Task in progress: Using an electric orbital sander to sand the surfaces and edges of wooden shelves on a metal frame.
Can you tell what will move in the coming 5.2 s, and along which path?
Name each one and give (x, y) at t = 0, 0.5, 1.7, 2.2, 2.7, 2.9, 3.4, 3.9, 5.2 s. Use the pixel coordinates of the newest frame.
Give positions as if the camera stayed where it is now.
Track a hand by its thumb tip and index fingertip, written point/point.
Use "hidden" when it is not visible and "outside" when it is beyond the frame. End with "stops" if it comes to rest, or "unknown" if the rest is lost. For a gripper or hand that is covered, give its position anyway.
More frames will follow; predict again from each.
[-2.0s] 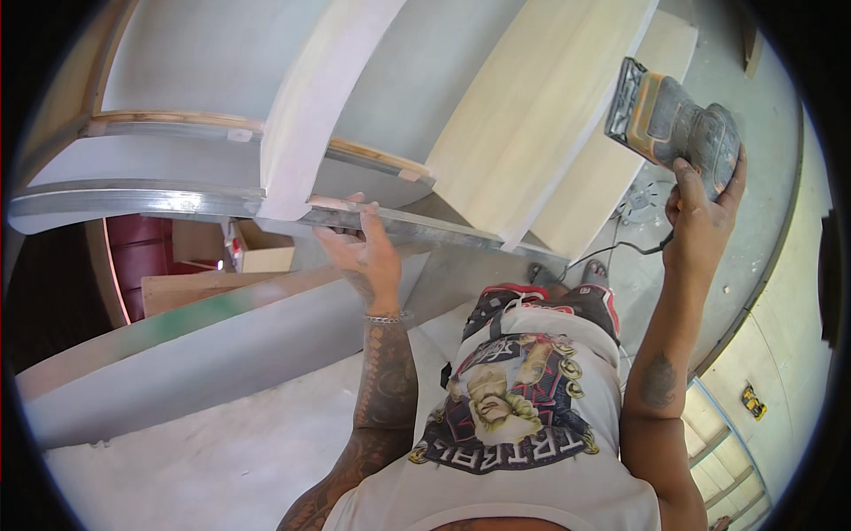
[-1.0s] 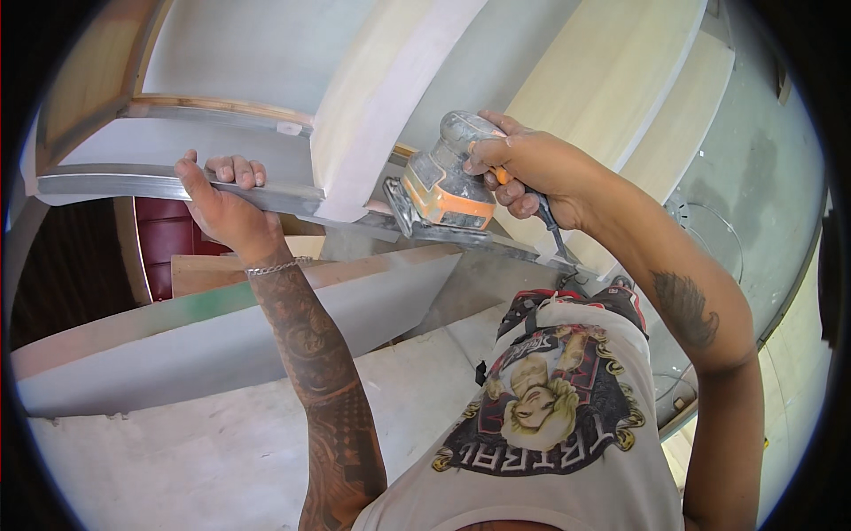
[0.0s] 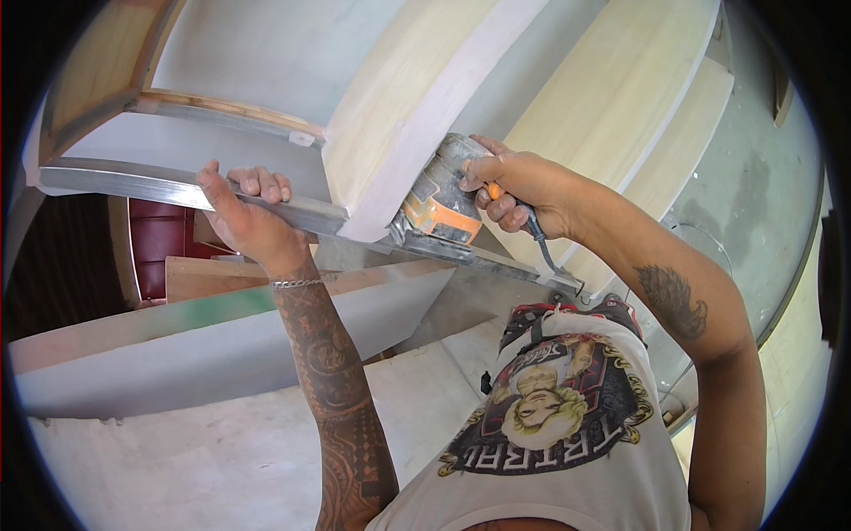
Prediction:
orange and gray electric sander: (444, 199) (447, 203) (452, 201) (452, 202) (453, 200) (458, 202) (459, 190) (589, 237) (512, 175)
left hand: (198, 176)/(218, 158) (202, 179)/(222, 162) (208, 180)/(227, 161) (207, 176)/(226, 159) (211, 174)/(231, 157) (208, 172)/(228, 158) (216, 155)/(234, 146) (473, 275)/(492, 244) (560, 211)/(554, 192)
right hand: (472, 187)/(477, 150) (470, 181)/(476, 150) (476, 185)/(467, 150) (481, 186)/(475, 168) (480, 182)/(473, 165) (482, 187)/(476, 170) (489, 178)/(484, 160) (592, 266)/(605, 202) (556, 163)/(559, 144)

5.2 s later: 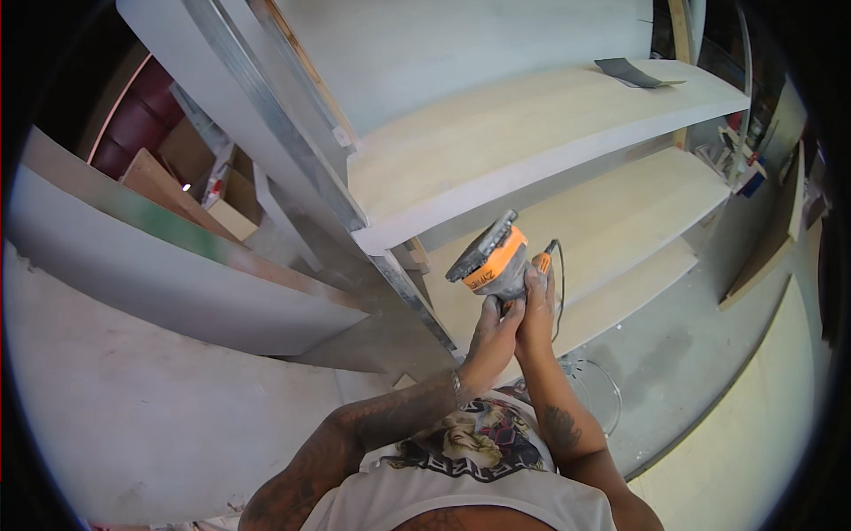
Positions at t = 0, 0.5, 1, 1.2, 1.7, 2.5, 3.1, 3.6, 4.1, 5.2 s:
orange and gray electric sander: (496, 262) (429, 262) (424, 262) (422, 266) (422, 266) (417, 261) (423, 258) (419, 261) (430, 273) (425, 262)
left hand: (522, 304)/(519, 288) (262, 183)/(234, 173) (279, 96)/(287, 111) (282, 93)/(289, 111) (286, 96)/(293, 115) (288, 109)/(296, 124) (289, 115)/(293, 131) (292, 110)/(291, 126) (290, 96)/(289, 112) (296, 100)/(292, 117)
right hand: (535, 270)/(539, 256) (465, 243)/(466, 220) (445, 239)/(441, 214) (445, 239)/(438, 214) (445, 239)/(437, 208) (440, 233)/(436, 207) (440, 229)/(434, 211) (443, 234)/(439, 214) (450, 250)/(449, 226) (447, 237)/(447, 214)

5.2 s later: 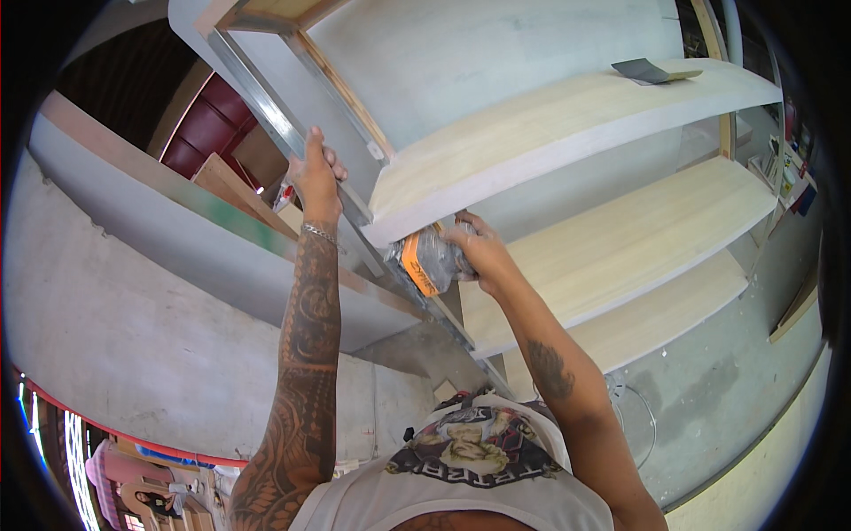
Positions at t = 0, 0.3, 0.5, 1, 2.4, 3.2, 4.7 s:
right hand: (444, 235)/(456, 219) (444, 236)/(458, 221) (441, 237)/(455, 225) (444, 238)/(456, 221) (443, 253)/(452, 227) (447, 254)/(456, 230) (447, 260)/(448, 234)

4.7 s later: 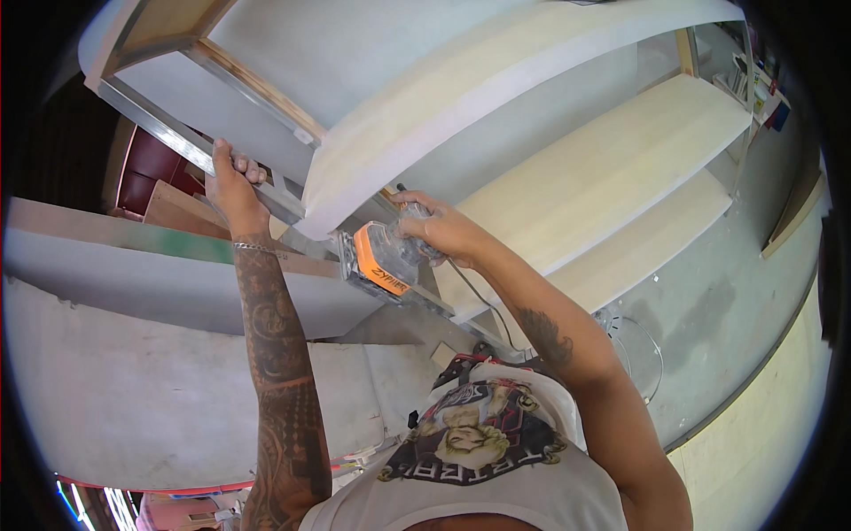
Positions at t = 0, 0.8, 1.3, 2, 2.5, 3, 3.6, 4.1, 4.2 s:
orange and gray electric sander: (386, 254) (370, 257) (379, 249) (369, 262) (385, 255) (391, 260) (384, 259) (380, 254) (379, 253)
left hand: (220, 139)/(232, 148) (200, 160)/(200, 143) (211, 140)/(238, 131) (214, 156)/(216, 146) (214, 142)/(225, 150) stops
right hand: (402, 234)/(399, 203) (367, 237)/(366, 203) (379, 224)/(384, 193) (372, 237)/(377, 201) (392, 234)/(397, 208) (399, 240)/(404, 213) (396, 237)/(399, 208) stops

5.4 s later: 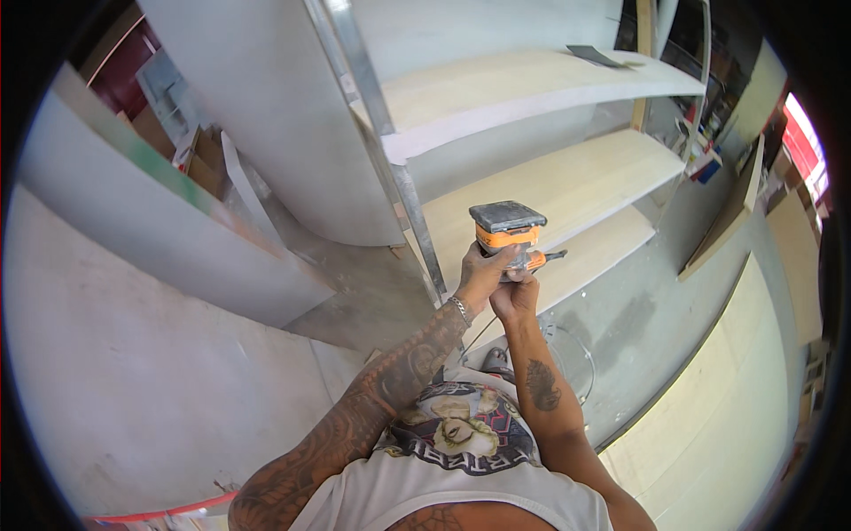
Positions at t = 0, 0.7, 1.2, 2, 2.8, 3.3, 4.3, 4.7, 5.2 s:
orange and gray electric sander: (508, 239) (485, 210) (478, 209) (478, 200) (475, 194) (476, 192) (475, 196) (480, 192) (482, 188)
left hand: (513, 244)/(504, 237) (497, 233)/(471, 212) (485, 239)/(452, 217) (478, 231)/(458, 221) (474, 225)/(450, 213) (480, 225)/(447, 207) (476, 224)/(450, 209) (478, 219)/(452, 207) (482, 215)/(450, 201)
right hand: (510, 274)/(505, 245) (487, 244)/(481, 212) (478, 244)/(470, 211) (481, 245)/(466, 201) (477, 230)/(466, 204) (481, 228)/(469, 202) (480, 233)/(468, 204) (477, 219)/(466, 210) (479, 213)/(469, 201)

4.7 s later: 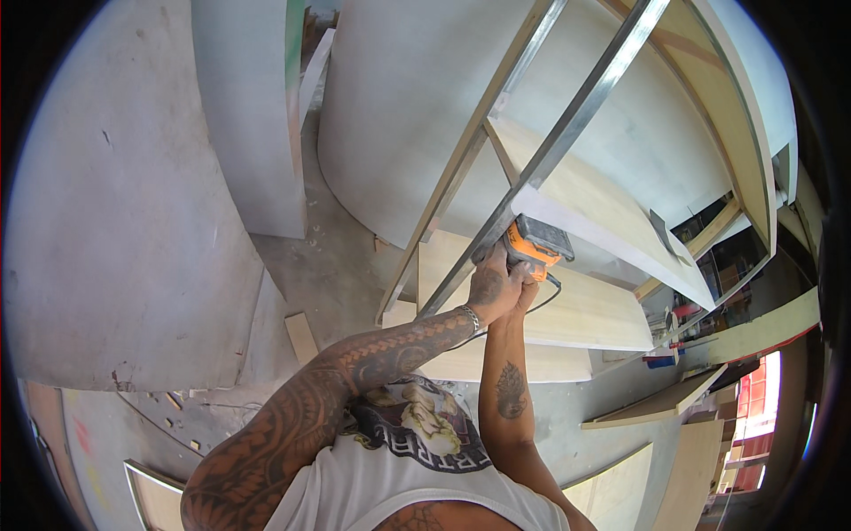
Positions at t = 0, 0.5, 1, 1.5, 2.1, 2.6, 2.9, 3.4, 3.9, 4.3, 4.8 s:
orange and gray electric sander: (535, 250) (535, 249) (535, 251) (527, 261) (507, 265) (526, 258) (534, 260) (519, 212) (504, 165) stops
left hand: (523, 267)/(508, 243) (526, 266)/(509, 239) (524, 271)/(509, 234) (525, 280)/(519, 272) (511, 266)/(503, 275) (530, 250)/(521, 258) (503, 232)/(496, 222) (510, 62)/(495, 48) (522, 62)/(504, 69) stops
right hand: (514, 266)/(509, 254) (515, 264)/(512, 249) (513, 276)/(522, 254) (507, 284)/(516, 281) (477, 295)/(512, 278) (487, 264)/(536, 267) (532, 271)/(548, 285) (522, 230)/(508, 220) (513, 186)/(492, 178) (510, 178)/(490, 172) (511, 179)/(489, 176)

